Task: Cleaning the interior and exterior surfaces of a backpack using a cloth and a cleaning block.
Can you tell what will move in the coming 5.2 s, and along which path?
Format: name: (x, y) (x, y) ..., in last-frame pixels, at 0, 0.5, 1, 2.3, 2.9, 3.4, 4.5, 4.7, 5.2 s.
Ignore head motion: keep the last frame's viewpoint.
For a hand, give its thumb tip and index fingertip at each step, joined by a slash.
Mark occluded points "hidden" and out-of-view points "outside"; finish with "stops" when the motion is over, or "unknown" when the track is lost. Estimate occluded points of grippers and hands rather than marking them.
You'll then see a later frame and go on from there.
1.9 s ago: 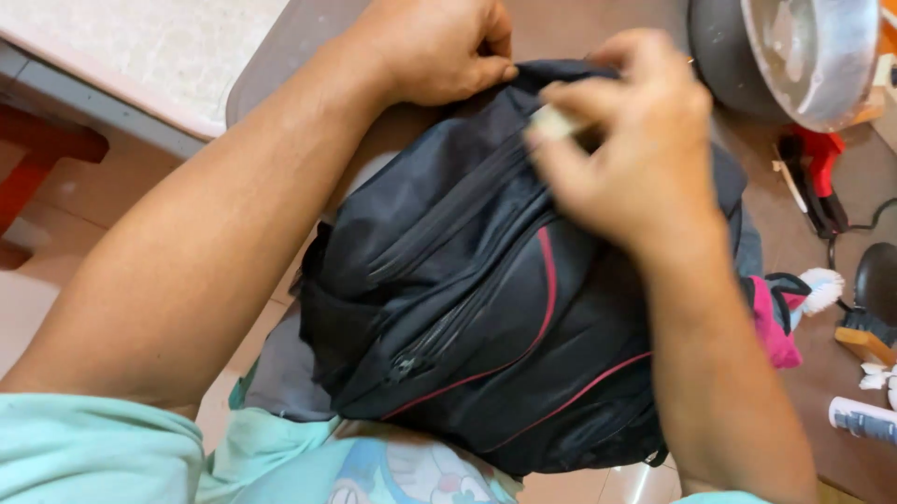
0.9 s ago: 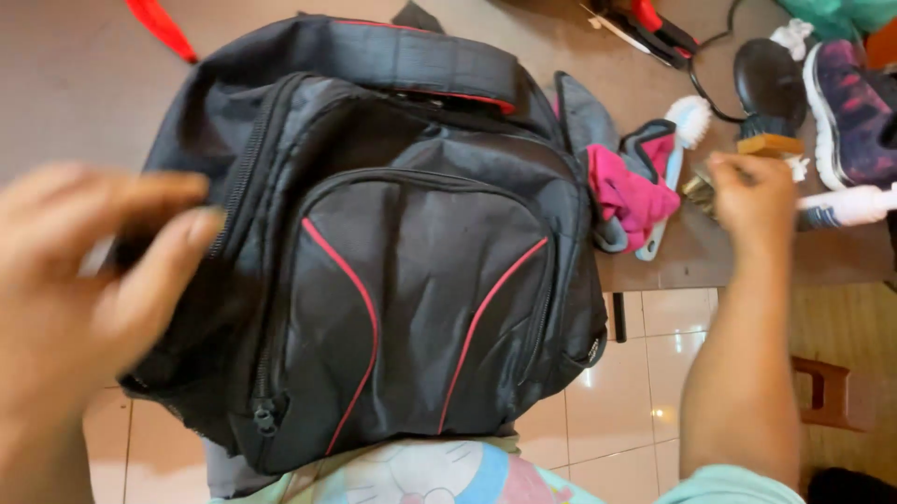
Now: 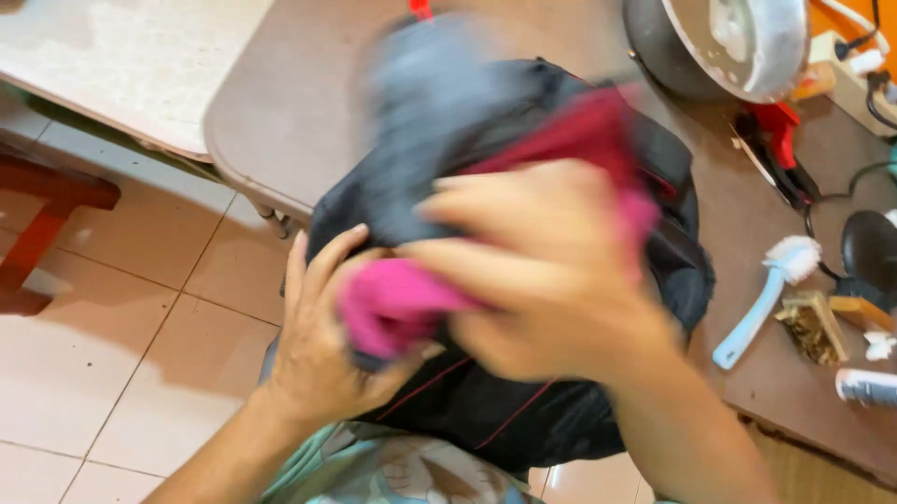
black backpack with red piping: (505, 266) (508, 271) (518, 267) (506, 268) (520, 268) (554, 272) (528, 271) (528, 269) (506, 263)
pink and gray cloth: (484, 196) (452, 222) (494, 185) (570, 156) (636, 195) (686, 204) (706, 220) (716, 228) (704, 228)
left hand: (424, 332)/(393, 267) (366, 215)/(377, 191) (359, 213)/(371, 202) (457, 191)/(479, 194) (450, 187)/(483, 200) (541, 169)/(526, 157) (500, 199)/(515, 189) (552, 160)/(500, 168) (506, 227)/(553, 137)
right hand: (558, 214)/(547, 215) (349, 314)/(384, 308) (396, 253)/(434, 255) (508, 206)/(507, 193) (518, 200)/(510, 191) (676, 215)/(667, 198) (585, 214)/(585, 213) (631, 234)/(623, 228) (583, 200)/(594, 217)

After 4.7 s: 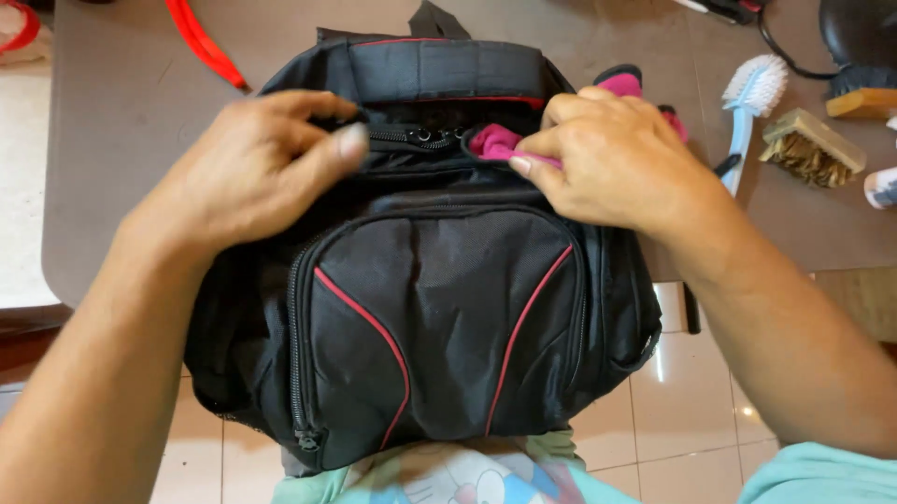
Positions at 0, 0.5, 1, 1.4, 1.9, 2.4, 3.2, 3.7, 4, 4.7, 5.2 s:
black backpack with red piping: (428, 252) (420, 247) (411, 244) (408, 245) (422, 239) (416, 244) (427, 243) (424, 245) (432, 255) (478, 270) (451, 271)
pink and gray cloth: (589, 123) (571, 133) (568, 127) (555, 128) (573, 120) (584, 138) (578, 148) (578, 132) (569, 147) (671, 269) (634, 210)
left hand: (365, 144)/(335, 172) (390, 219)/(389, 104) (387, 229)/(324, 51) (379, 221)/(295, 34) (375, 217)/(365, 150) (390, 212)/(372, 156) (381, 208)/(374, 158) (375, 196)/(382, 159) (369, 197)/(379, 172) (447, 130)/(443, 110) (457, 165)/(466, 143)
right hand: (515, 166)/(515, 159) (444, 157)/(473, 166) (496, 166)/(488, 147) (406, 165)/(410, 150) (415, 122)/(431, 126) (434, 121)/(440, 123) (416, 127)/(426, 136) (517, 160)/(491, 159) (414, 164)/(429, 177) (624, 292)/(627, 275) (589, 244)/(609, 195)

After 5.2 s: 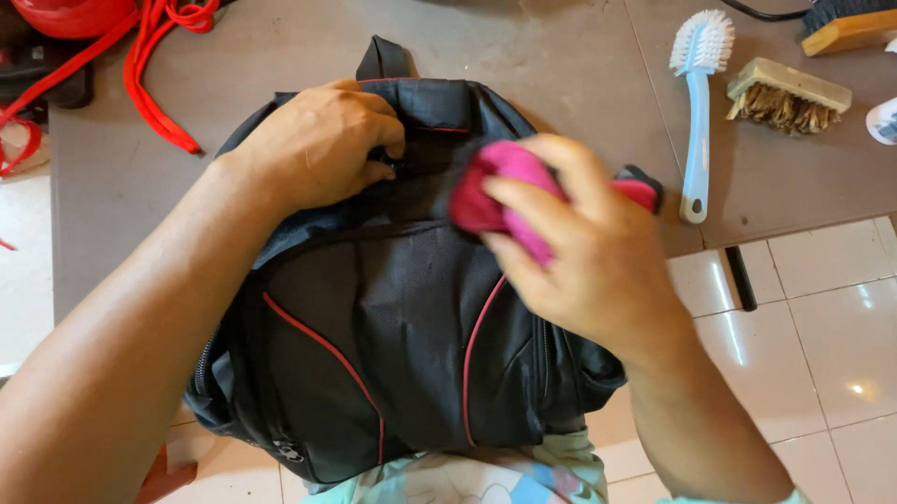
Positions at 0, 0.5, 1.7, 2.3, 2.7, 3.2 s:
black backpack with red piping: (399, 280) (386, 277) (365, 280) (344, 275) (340, 280) (336, 284)
pink and gray cloth: (526, 196) (551, 203) (303, 120) (395, 159) (455, 158) (568, 88)
left hand: (388, 179)/(392, 157) (331, 144)/(356, 152) (391, 290)/(334, 229) (361, 306)/(319, 250) (350, 310)/(315, 249) (351, 306)/(312, 248)
right hand: (494, 236)/(494, 186) (449, 236)/(453, 200) (224, 168)/(192, 147) (307, 214)/(291, 185) (427, 220)/(419, 208) (544, 123)/(507, 79)

